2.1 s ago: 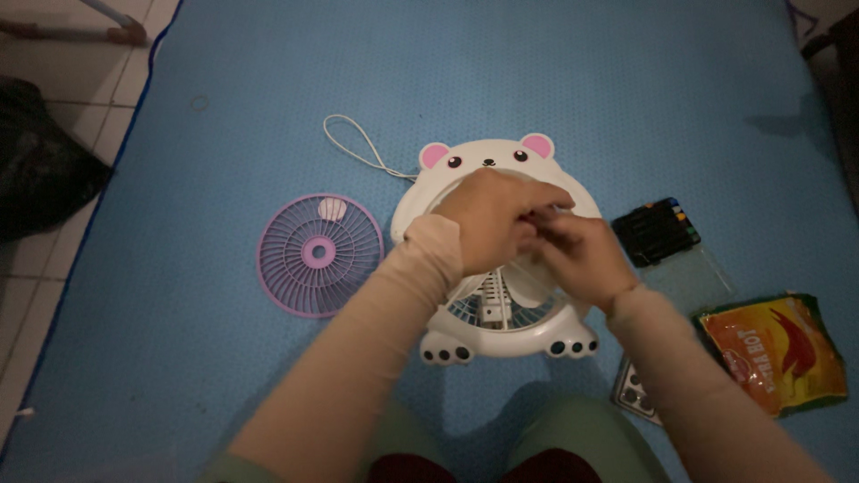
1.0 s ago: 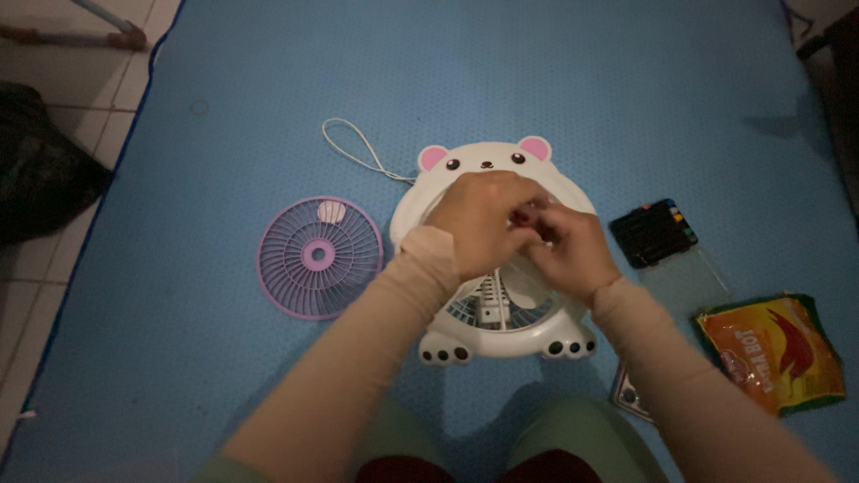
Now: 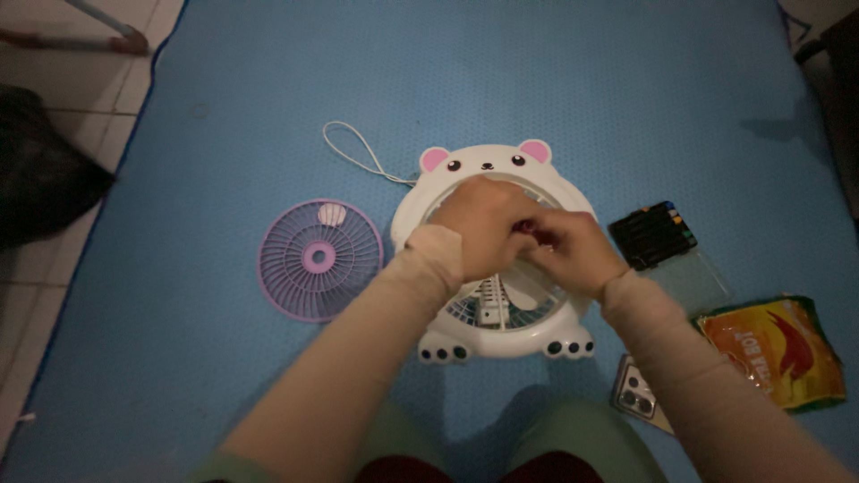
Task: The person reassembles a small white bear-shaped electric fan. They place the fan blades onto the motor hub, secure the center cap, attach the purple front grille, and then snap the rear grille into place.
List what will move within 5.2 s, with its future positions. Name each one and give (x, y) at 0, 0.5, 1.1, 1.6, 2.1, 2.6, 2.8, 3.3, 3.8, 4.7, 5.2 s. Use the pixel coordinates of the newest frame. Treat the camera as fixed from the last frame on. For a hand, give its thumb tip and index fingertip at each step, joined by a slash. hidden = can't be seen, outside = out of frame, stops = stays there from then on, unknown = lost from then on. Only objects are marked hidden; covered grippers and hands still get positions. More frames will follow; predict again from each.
black screwdriver with red end: (528, 228) (527, 227) (525, 218) (551, 229) (597, 228) (443, 259) (440, 253) (510, 217) (572, 226) (545, 257) (533, 261)
left hand: (529, 242)/(542, 223) (498, 243)/(511, 213) (504, 251)/(508, 227) (515, 255)/(516, 230) (508, 252)/(522, 219) (356, 277)/(369, 266) (361, 298)/(370, 288) (360, 294)/(364, 284) (504, 235)/(506, 225) (487, 252)/(489, 235) (485, 253)/(488, 237)
right hand: (519, 249)/(513, 228) (509, 253)/(515, 235) (499, 250)/(519, 232) (532, 248)/(534, 232) (561, 234)/(573, 233) (422, 275)/(424, 261) (417, 267)/(421, 254) (480, 230)/(487, 215) (551, 232)/(551, 221) (525, 249)/(521, 233) (504, 246)/(511, 237)

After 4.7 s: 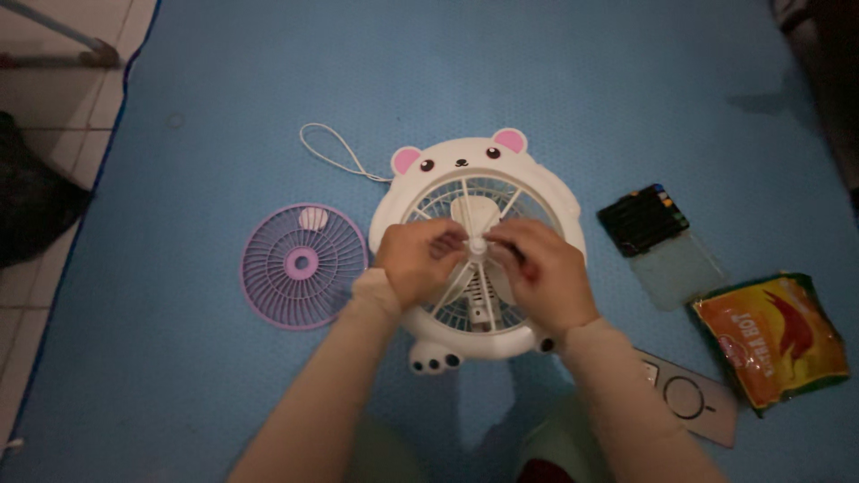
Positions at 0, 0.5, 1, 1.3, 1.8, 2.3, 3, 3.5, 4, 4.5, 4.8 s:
black screwdriver with red end: (519, 258) (508, 263) (512, 263) (508, 262) (511, 262) (526, 256) (536, 235) (523, 238) (515, 242) (500, 239) (484, 236)
left hand: (464, 256)/(465, 238) (462, 257)/(464, 241) (463, 256)/(464, 242) (462, 251)/(469, 227) (464, 252)/(458, 232) (471, 271)/(468, 269) (469, 252)/(470, 246) (468, 256)/(466, 245) (469, 259)/(475, 255) (464, 259)/(470, 253) (458, 261)/(463, 242)
right hand: (499, 251)/(494, 235) (477, 249)/(484, 240) (480, 248)/(486, 241) (477, 249)/(484, 242) (481, 249)/(486, 242) (496, 248)/(496, 237) (534, 233)/(530, 228) (517, 236)/(518, 226) (501, 241)/(497, 236) (479, 243)/(484, 239) (453, 245)/(474, 238)

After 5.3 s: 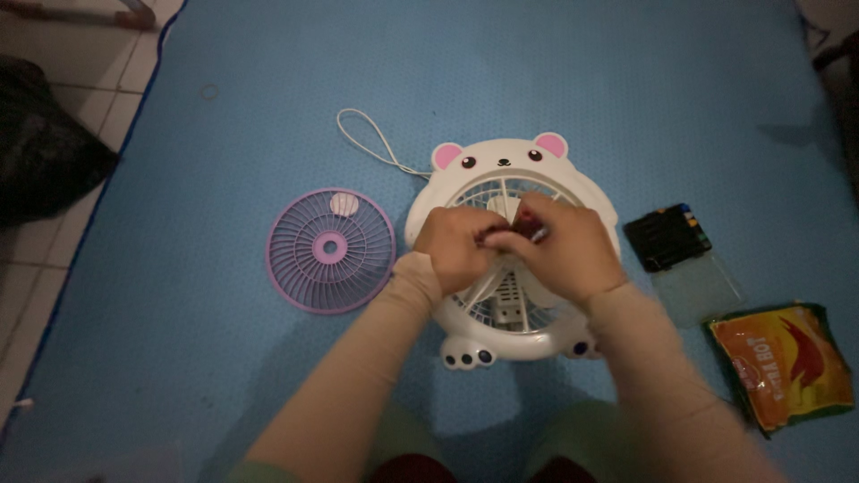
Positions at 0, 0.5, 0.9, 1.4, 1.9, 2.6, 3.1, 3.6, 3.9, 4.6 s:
black screwdriver with red end: (522, 223) (509, 224) (518, 221) (513, 223) (516, 216) (495, 213) (498, 222) (507, 219) (498, 223) hidden
left hand: (504, 243)/(509, 230) (506, 250)/(511, 231) (502, 258)/(508, 222) (513, 247)/(519, 215) (520, 242)/(510, 195) (524, 247)/(516, 202) (511, 256)/(517, 216) (514, 242)/(511, 223) (503, 251)/(503, 225) (473, 255)/(472, 254)
right hand: (490, 242)/(510, 225) (514, 239)/(500, 221) (503, 243)/(520, 222) (522, 235)/(505, 218) (507, 236)/(523, 215) (513, 242)/(500, 224) (515, 248)/(496, 237) (508, 244)/(508, 225) (525, 244)/(507, 239) (525, 247)/(519, 243)

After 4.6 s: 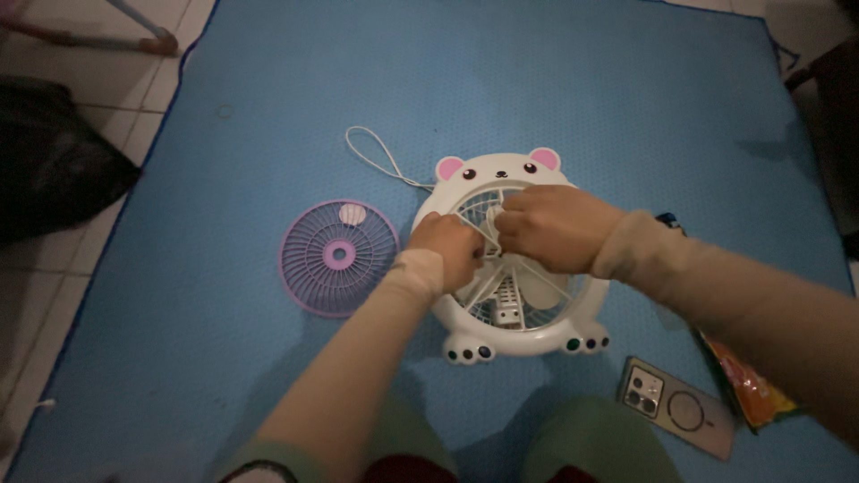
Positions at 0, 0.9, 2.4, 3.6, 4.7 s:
round purple fan grille: (340, 255) (332, 256) (529, 228) (512, 239) (507, 239)
small white center cap: (352, 213) (352, 213) (352, 213) (352, 213) (415, 172)
black screwdriver with red end: hidden (373, 229) (580, 204) (543, 219) (604, 203)
left hand: (475, 261)/(474, 260) (326, 237)/(279, 197) (516, 244)/(477, 167) (516, 274)/(509, 211) (431, 190)/(428, 141)
right hand: (523, 250)/(518, 247) (390, 223)/(408, 226) (541, 248)/(588, 228) (518, 250)/(539, 223) (556, 228)/(576, 228)

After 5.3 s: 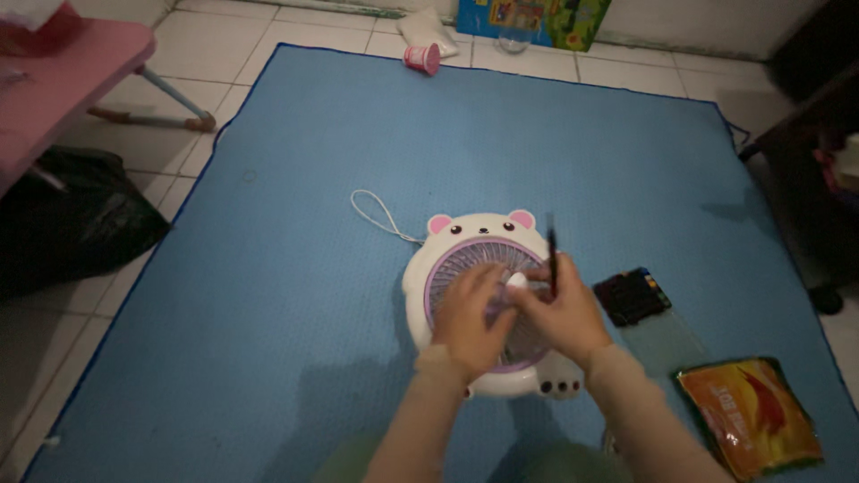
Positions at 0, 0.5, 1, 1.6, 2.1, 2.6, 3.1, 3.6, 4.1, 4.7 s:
small white center cap: (515, 282) (490, 283) (492, 278) (493, 280) (493, 284) (492, 280) (496, 289) stops
black screwdriver with red end: (552, 258) (507, 273) (541, 283) (549, 297) (537, 297) (543, 297) (550, 298) (534, 290) (528, 297) (501, 304)
left hand: (508, 310)/(501, 270) (494, 321)/(490, 276) (499, 307)/(492, 280) (503, 309)/(494, 283) (500, 306)/(495, 276) (502, 310)/(496, 265) (495, 322)/(500, 280) (491, 320)/(497, 279) (503, 315)/(492, 275) (495, 316)/(496, 279)
right hand: (513, 292)/(536, 273) (495, 305)/(512, 277) (513, 306)/(516, 273) (523, 308)/(532, 291) (506, 314)/(527, 294) (525, 313)/(529, 293) (528, 313)/(530, 288) (525, 298)/(531, 298) (519, 302)/(523, 286) (512, 315)/(503, 278)

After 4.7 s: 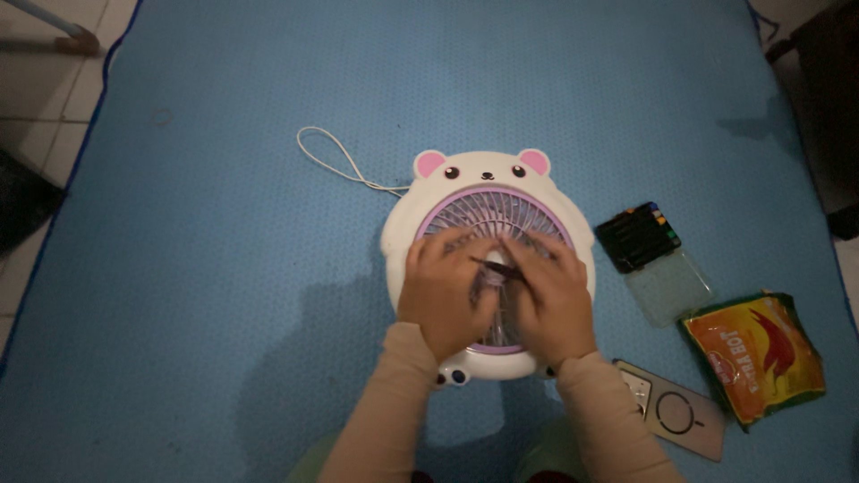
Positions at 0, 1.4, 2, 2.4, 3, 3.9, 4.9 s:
white bear-shaped fan: (489, 266) (489, 266) (489, 266) (495, 257) (499, 215) (492, 270) (501, 263)
round purple fan grille: (494, 267) (491, 265) (488, 242) (487, 251) (477, 219) (473, 257) hidden
small white center cap: (494, 263) (495, 259) (490, 233) (488, 246) (476, 228) (479, 272) hidden
black screwdriver with red end: (501, 270) (518, 259) (498, 221) (555, 158) (591, 125) (584, 133) (581, 257)
left hand: (494, 286)/(494, 242) (494, 287)/(483, 229) (482, 283)/(476, 215) (448, 211)/(399, 147) (433, 177)/(385, 84) (461, 212)/(440, 107) (464, 194)/(507, 147)
right hand: (515, 281)/(503, 238) (505, 277)/(507, 243) (482, 248)/(499, 234) (554, 170)/(556, 156) (586, 134)/(578, 113) (585, 138)/(572, 111) (516, 264)/(535, 198)

